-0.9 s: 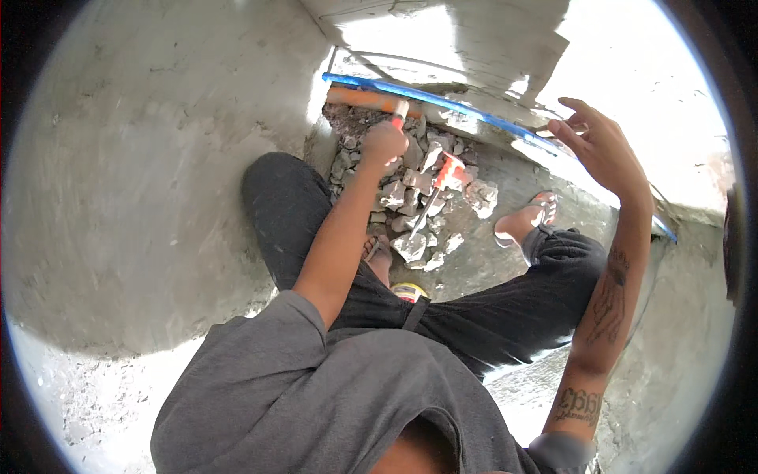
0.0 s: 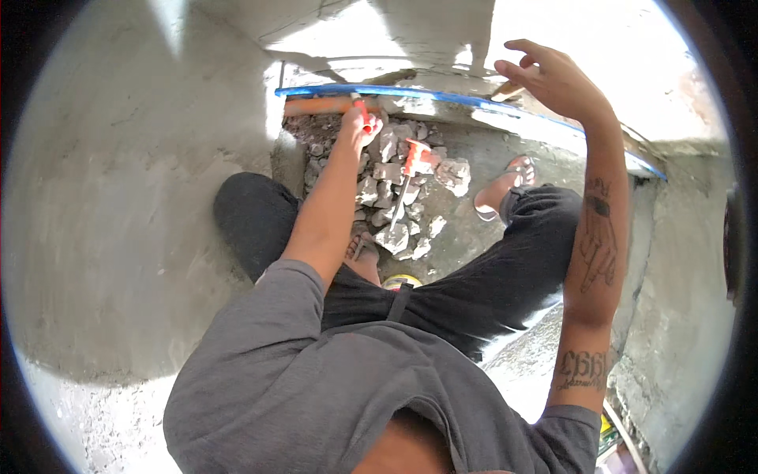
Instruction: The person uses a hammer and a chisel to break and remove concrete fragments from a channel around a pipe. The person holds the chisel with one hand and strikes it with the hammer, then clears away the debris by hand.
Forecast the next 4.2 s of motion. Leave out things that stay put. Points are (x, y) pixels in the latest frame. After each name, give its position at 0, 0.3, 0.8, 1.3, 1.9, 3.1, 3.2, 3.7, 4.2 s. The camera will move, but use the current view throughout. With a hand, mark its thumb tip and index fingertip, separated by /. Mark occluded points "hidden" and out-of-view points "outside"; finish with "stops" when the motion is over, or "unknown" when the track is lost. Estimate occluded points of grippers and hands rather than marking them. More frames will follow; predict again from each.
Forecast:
small red-handled paintbrush: (362, 113) (367, 120) (349, 111) (347, 110) (382, 113) (320, 136) (345, 141) (324, 140) (326, 143)
left hand: (371, 109)/(373, 112) (367, 118)/(372, 122) (354, 113)/(362, 118) (358, 117)/(361, 124) (385, 121)/(389, 132) (327, 139)/(337, 145) (350, 146)/(357, 154) (327, 139)/(341, 143) (335, 148)/(345, 157)
right hand: (506, 70)/(520, 54) (520, 78)/(534, 60) (510, 74)/(522, 60) (507, 65)/(520, 52) (513, 75)/(526, 59) (512, 71)/(518, 55) (518, 77)/(525, 61) (514, 80)/(526, 64) (510, 79)/(520, 64)

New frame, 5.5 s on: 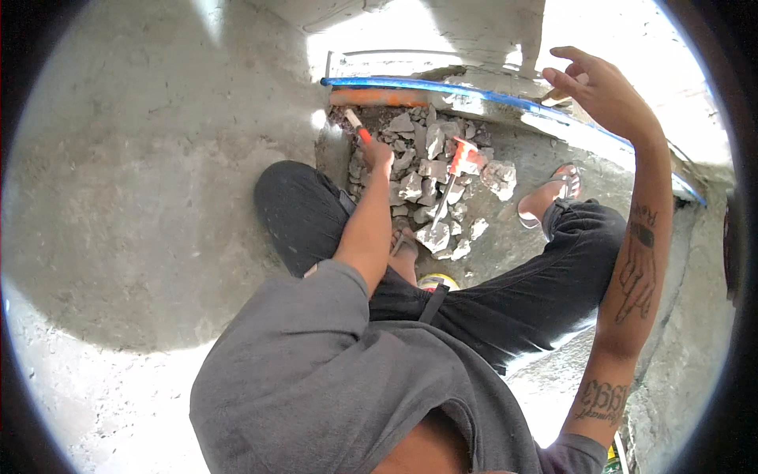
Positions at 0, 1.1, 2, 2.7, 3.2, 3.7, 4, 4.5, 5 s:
small red-handled paintbrush: (362, 133) (362, 124) (344, 108) (373, 119) (408, 120) (356, 108) (380, 121) (414, 139) (407, 144)
left hand: (368, 137)/(368, 144) (366, 141)/(353, 136) (359, 121)/(359, 126) (380, 137)/(372, 134) (401, 136)/(399, 130) (388, 121)/(384, 123) (394, 130)/(397, 133) (420, 162)/(417, 160) (413, 153)/(405, 156)
right hand: (545, 66)/(551, 49) (543, 73)/(555, 59) (530, 71)/(547, 61) (532, 66)/(542, 51) (519, 66)/(531, 45) (516, 89)/(531, 72) (515, 90)/(531, 73) (501, 87)/(518, 69) (475, 82)/(486, 70)

